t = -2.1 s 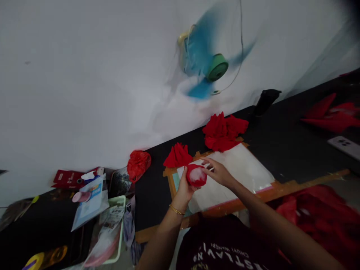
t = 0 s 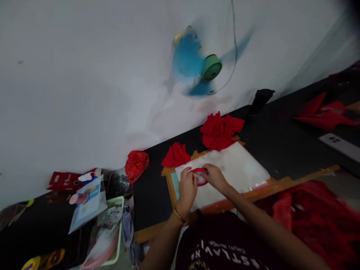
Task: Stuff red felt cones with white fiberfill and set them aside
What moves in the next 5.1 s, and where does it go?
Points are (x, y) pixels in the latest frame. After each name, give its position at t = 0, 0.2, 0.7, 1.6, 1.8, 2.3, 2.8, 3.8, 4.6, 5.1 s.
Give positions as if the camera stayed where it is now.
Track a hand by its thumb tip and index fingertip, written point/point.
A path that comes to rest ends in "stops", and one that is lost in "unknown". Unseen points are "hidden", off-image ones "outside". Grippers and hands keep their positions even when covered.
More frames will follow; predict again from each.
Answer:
white fiberfill wad: (201, 179) (201, 179) (200, 177) (199, 174) (201, 176) (203, 170) (205, 177) (206, 181) hidden hidden
left hand: (194, 176)/(197, 176) (195, 177)/(196, 174) (192, 176)/(193, 177) (199, 176)/(196, 170) (197, 176)/(197, 175) (198, 171)/(199, 171) (201, 177)/(199, 172) (199, 179)/(201, 175) (192, 165)/(194, 162) (197, 165)/(198, 163)
right hand: (204, 173)/(201, 172) (204, 173)/(201, 172) (206, 173)/(202, 172) (205, 172)/(202, 172) (208, 172)/(203, 171) (204, 173)/(202, 168) (207, 174)/(203, 171) (212, 178)/(205, 171) (207, 187)/(201, 179) (206, 184)/(199, 177)

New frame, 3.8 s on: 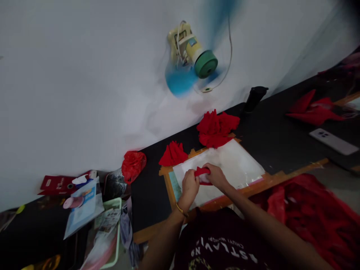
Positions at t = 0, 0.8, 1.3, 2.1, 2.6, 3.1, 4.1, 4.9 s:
red felt cone: (202, 175) (195, 170) (199, 170) (200, 170) (206, 172) (197, 169) stops
left hand: (196, 178)/(199, 173) (189, 163)/(191, 161) (195, 163)/(196, 161) (194, 164)/(194, 164) (202, 167)/(202, 167) (191, 161)/(190, 162) (191, 162)/(191, 161) (201, 167)/(199, 165)
right hand: (209, 176)/(202, 170) (204, 185)/(198, 178) (204, 182)/(196, 175) (209, 177)/(206, 182) (204, 172)/(202, 167) (203, 176)/(199, 175) (202, 174)/(201, 176) (204, 186)/(201, 186)

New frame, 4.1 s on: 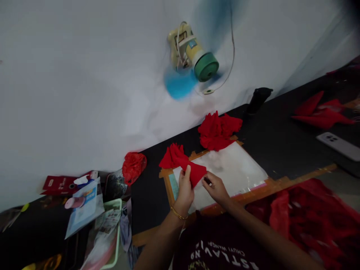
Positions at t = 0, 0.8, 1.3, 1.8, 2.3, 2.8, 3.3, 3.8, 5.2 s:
red felt cone: (195, 172) (196, 174) (192, 173) (199, 174) (198, 177) (201, 176) (201, 178) (200, 178) (195, 182)
white fiberfill wad: hidden (203, 190) (193, 178) (202, 176) (202, 181) (201, 178) (201, 181) (203, 180) hidden
left hand: (191, 166)/(190, 166) (201, 173)/(199, 170) (189, 166)/(192, 169) (190, 169)/(192, 167) (201, 182)/(191, 170) (196, 177)/(198, 173) (194, 179)/(195, 174) (198, 180)/(197, 175) (193, 179)/(194, 170)
right hand: (202, 180)/(201, 182) (204, 191)/(201, 192) (205, 182)/(202, 178) (209, 171)/(203, 168) (207, 174)/(201, 169) (205, 177)/(203, 170) (208, 179)/(204, 171) (206, 180)/(201, 171) (204, 194)/(196, 192)

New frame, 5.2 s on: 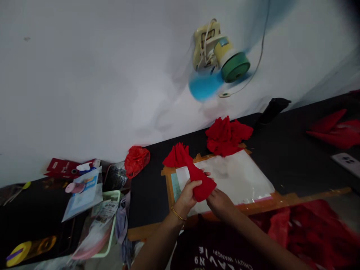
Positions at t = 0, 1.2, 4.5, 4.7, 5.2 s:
red felt cone: hidden hidden hidden (177, 172) (181, 182)
left hand: (201, 181)/(202, 172) (207, 178)/(205, 176) (150, 199)/(150, 200) (174, 177)/(171, 169) (175, 175)/(174, 172)
right hand: (209, 197)/(200, 195) (213, 190)/(210, 190) (178, 156)/(177, 155) (180, 166)/(177, 166) (210, 174)/(205, 172)

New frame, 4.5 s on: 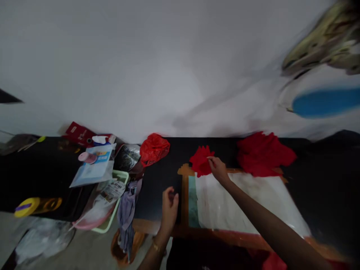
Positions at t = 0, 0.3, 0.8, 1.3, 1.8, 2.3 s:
red felt cone: hidden (211, 180) (213, 193) (215, 199) (222, 202) (234, 205)
white fiberfill wad: hidden hidden hidden (232, 214) (243, 210) (262, 213)
left hand: (174, 199)/(171, 199) (206, 185)/(204, 175) (206, 182)/(207, 178) (228, 200)/(233, 197) (237, 202)/(241, 202) (249, 202)/(252, 200)
right hand: (211, 160)/(208, 158) (216, 175)/(211, 173) (241, 193)/(235, 188) (237, 214)/(234, 214) (248, 217)/(241, 214) (263, 214)/(258, 214)

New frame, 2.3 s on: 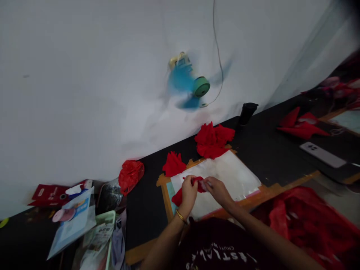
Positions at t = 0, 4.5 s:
left hand: (196, 182)/(198, 179) (186, 178)/(186, 178)
right hand: (204, 184)/(204, 186) (190, 195)/(185, 188)

